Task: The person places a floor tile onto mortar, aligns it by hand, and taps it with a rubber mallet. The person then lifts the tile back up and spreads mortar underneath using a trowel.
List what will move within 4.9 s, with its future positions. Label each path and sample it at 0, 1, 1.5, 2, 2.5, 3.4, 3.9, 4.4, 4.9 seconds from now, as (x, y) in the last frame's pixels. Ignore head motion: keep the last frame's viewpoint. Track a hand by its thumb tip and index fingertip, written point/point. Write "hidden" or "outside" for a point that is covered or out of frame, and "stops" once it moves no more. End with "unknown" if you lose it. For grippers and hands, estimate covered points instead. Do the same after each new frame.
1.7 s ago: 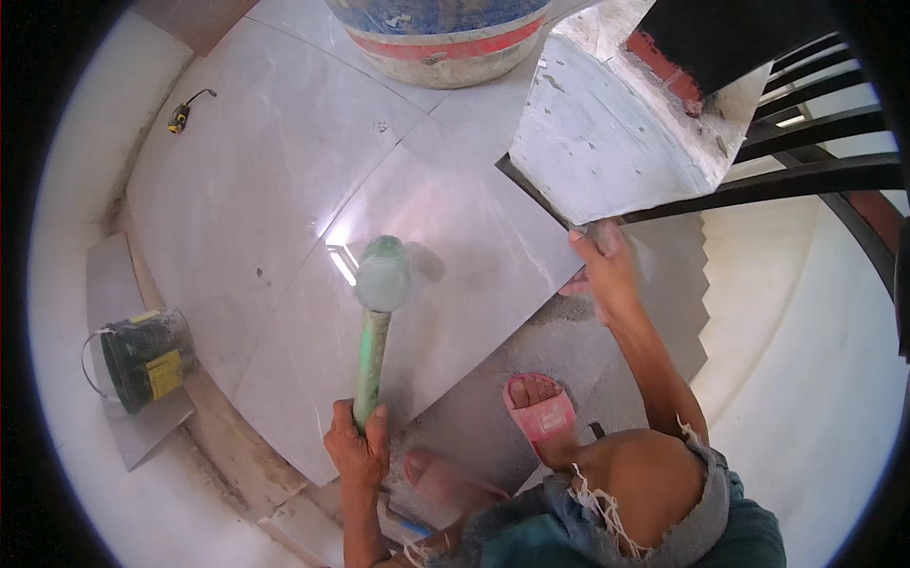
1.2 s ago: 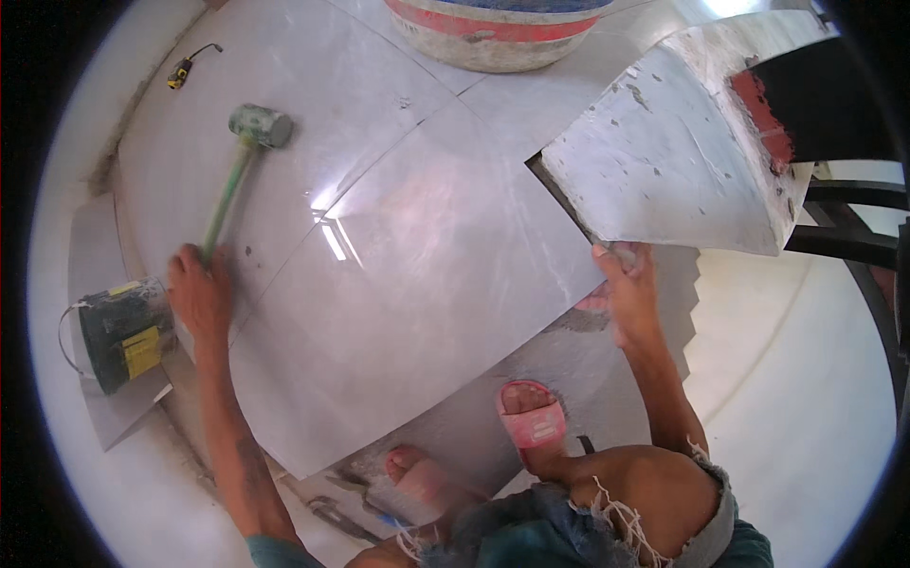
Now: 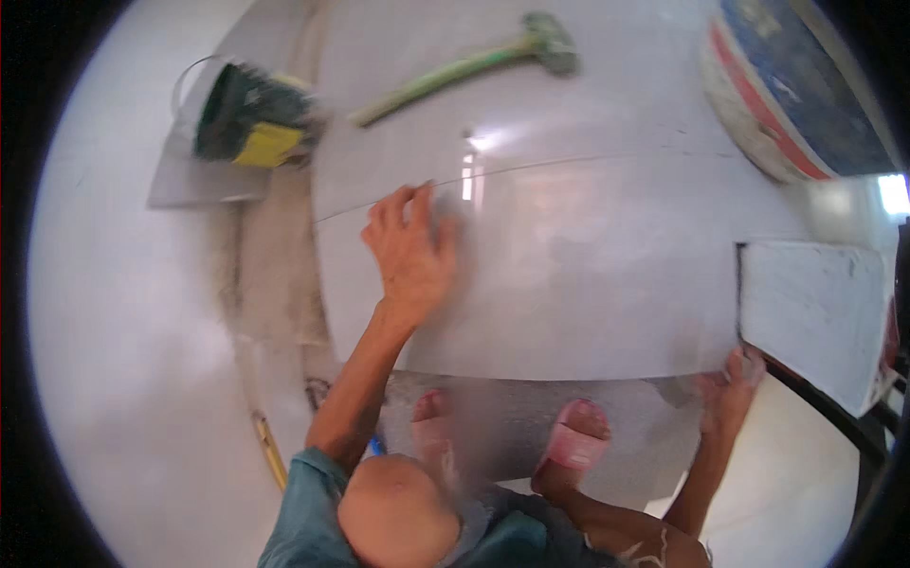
green rubber mallet: (476, 65) (476, 65) (476, 65) (476, 65) (487, 58) (288, 338) (308, 297) (308, 279) (303, 289)
large glossy grey floor tile: (533, 277) (532, 277) (550, 260) (533, 271) (557, 279) (544, 258) (549, 253) stops
left hand: (451, 221)/(429, 184) (353, 236)/(330, 214) (342, 236)/(319, 214) (355, 230)/(325, 215) (465, 81)/(440, 63) (307, 380)/(320, 389) (321, 341)/(327, 350) (314, 326)/(322, 332) (327, 333)/(330, 337)
right hand: (734, 350)/(742, 347) (734, 344)/(742, 343) (728, 332)/(722, 339) (749, 344)/(739, 337) (730, 359)/(729, 348) (749, 340)/(745, 328) stops

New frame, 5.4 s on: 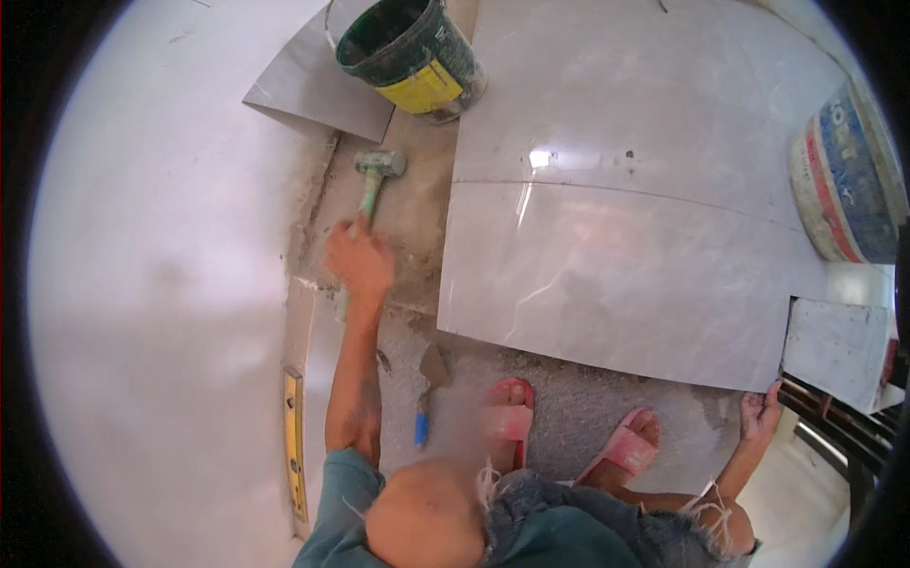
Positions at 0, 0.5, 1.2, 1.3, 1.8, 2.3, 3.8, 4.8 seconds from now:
large glossy grey floor tile: (623, 281) (625, 291) (624, 282) (630, 279) (636, 279) (638, 281) (619, 289) (633, 303)
left hand: (390, 230)/(367, 221) (495, 209)/(478, 179) (694, 233)/(689, 196) (722, 241)/(720, 204) (725, 244)/(727, 207) (725, 245)/(729, 207) (453, 203)/(441, 182) (462, 209)/(448, 188)
right hand: (777, 383)/(772, 376) (776, 390)/(771, 381) (759, 390)/(756, 380) (758, 389)/(754, 381) (759, 389)/(752, 383) (764, 386)/(756, 380) (751, 389)/(751, 391) (747, 393)/(751, 395)

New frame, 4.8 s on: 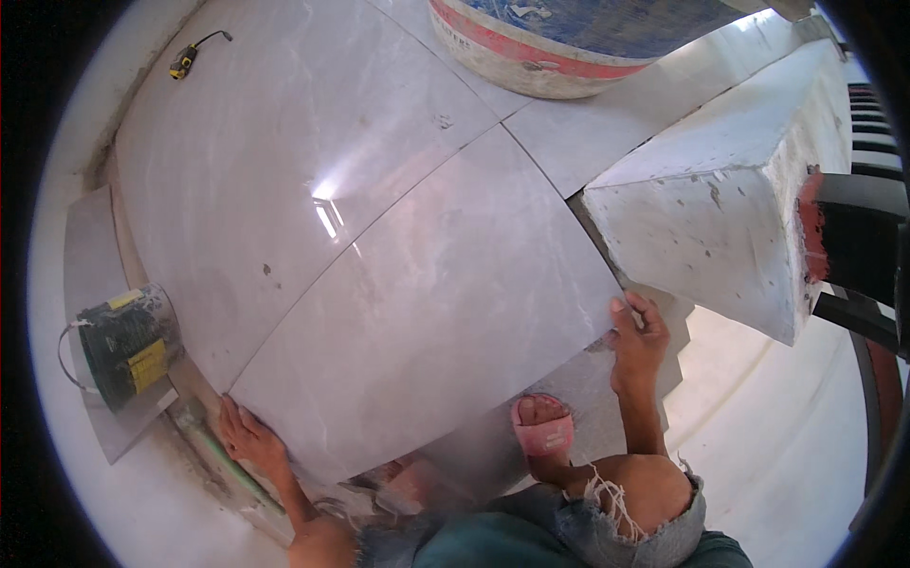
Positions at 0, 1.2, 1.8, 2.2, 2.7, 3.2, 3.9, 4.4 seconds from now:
large glossy grey floor tile: (434, 312) (432, 328) (429, 331) (426, 306) (409, 315) stops
left hand: (242, 409)/(227, 396) (242, 411)/(227, 398) (244, 416)/(229, 401) (248, 400)/(226, 389) (245, 396)/(218, 381) (425, 486)/(407, 470) (328, 482)/(309, 480) (324, 493)/(319, 495)
right hand: (615, 306)/(625, 297) (504, 270)/(528, 197) (518, 243)/(528, 188) (617, 307)/(649, 290) (593, 305)/(589, 283) (521, 425)/(522, 397) (536, 413)/(527, 399) (543, 413)/(545, 385)

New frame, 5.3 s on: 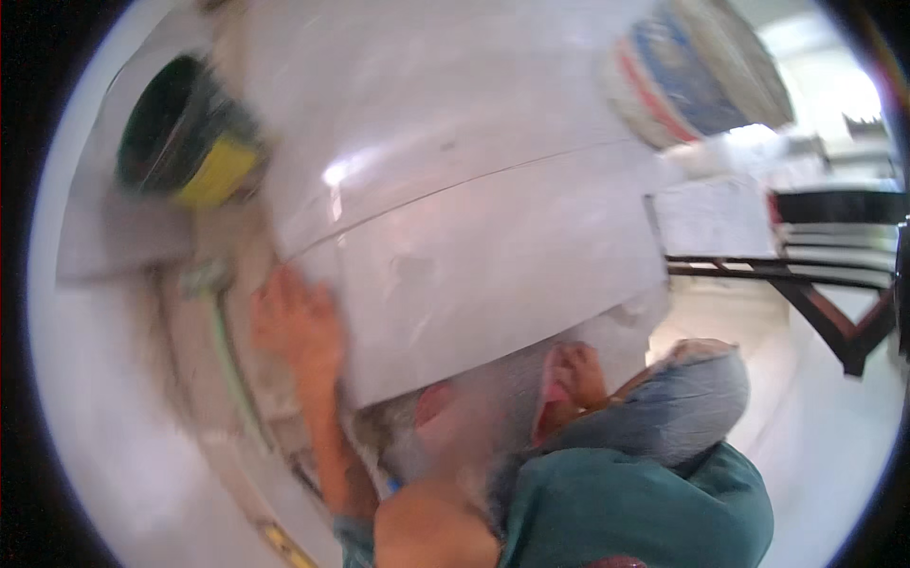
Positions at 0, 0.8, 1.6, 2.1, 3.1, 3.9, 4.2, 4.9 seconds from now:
green rubber mallet: (225, 348) (225, 348) (225, 348) (225, 348) (234, 340) (292, 352) (270, 401) (300, 339)
large glossy grey floor tile: (483, 270) (501, 249) (506, 259) (495, 264) (494, 241) (495, 243) (494, 245) (488, 258)
left hand: (317, 287)/(287, 269) (300, 239)/(277, 258) (284, 245)/(266, 269) (275, 255)/(260, 279) (254, 367)/(244, 369) (298, 356)/(316, 368) (314, 433)/(313, 428) (329, 376)/(327, 377)
right hand: (557, 373)/(564, 349) (646, 269)/(644, 282) (638, 284)/(637, 289) (641, 277)/(637, 284) (663, 267)/(661, 251) (658, 263)/(652, 251) (670, 250)/(660, 248) (663, 254)/(654, 252)

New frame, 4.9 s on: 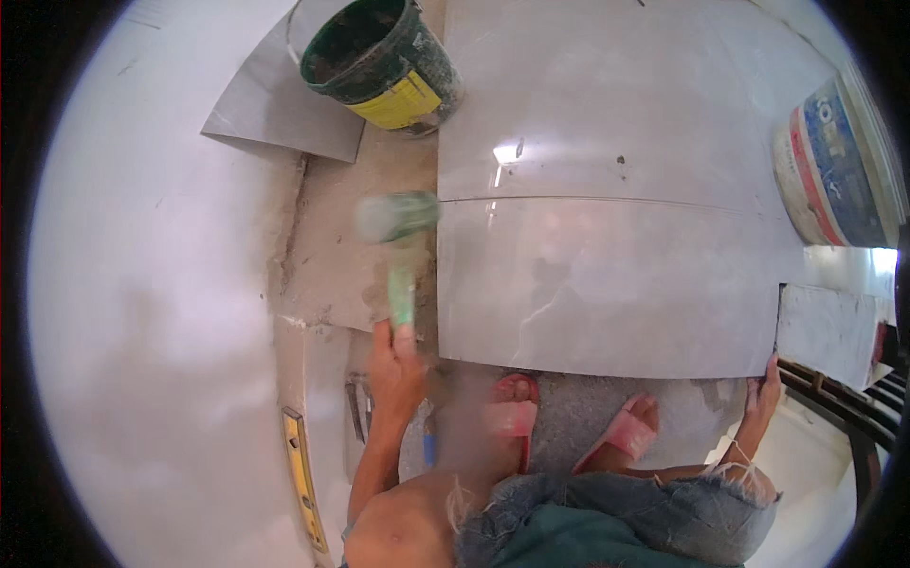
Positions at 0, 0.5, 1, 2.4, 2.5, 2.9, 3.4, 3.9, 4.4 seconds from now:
green rubber mallet: (401, 277) (368, 318) (342, 251) stops
left hand: (413, 325)/(410, 326) (386, 348)/(378, 346) (459, 214)/(422, 213) (443, 352)/(444, 361) (451, 345)/(453, 360) (460, 346)/(456, 361) (452, 346)/(453, 364) (433, 350)/(438, 355) (460, 349)/(456, 362)
right hand: (775, 358)/(768, 351) (777, 359)/(771, 352) (788, 358)/(778, 353) (767, 363)/(762, 353) (770, 360)/(764, 351) (780, 358)/(773, 349) (781, 365)/(778, 353) (754, 374)/(765, 356) (771, 362)/(776, 346)

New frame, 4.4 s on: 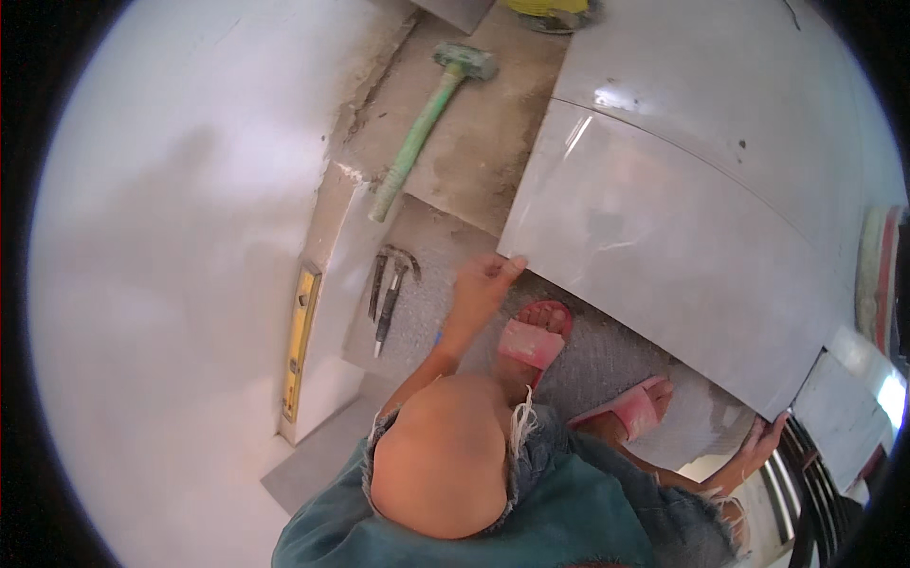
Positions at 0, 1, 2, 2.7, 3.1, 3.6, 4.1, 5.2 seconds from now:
large glossy grey floor tile: (671, 256) (691, 256) stops
trowel with blue handle: (439, 335) (494, 279) (419, 264) (509, 77) (474, 149) (451, 238) (455, 241) (443, 201)
left hand: (519, 260)/(509, 272) (499, 270)/(504, 268) (431, 302)/(417, 288) (481, 89)/(474, 79) (456, 147)/(458, 141) (415, 264)/(420, 244) (441, 263)/(433, 240) (428, 214)/(433, 188)

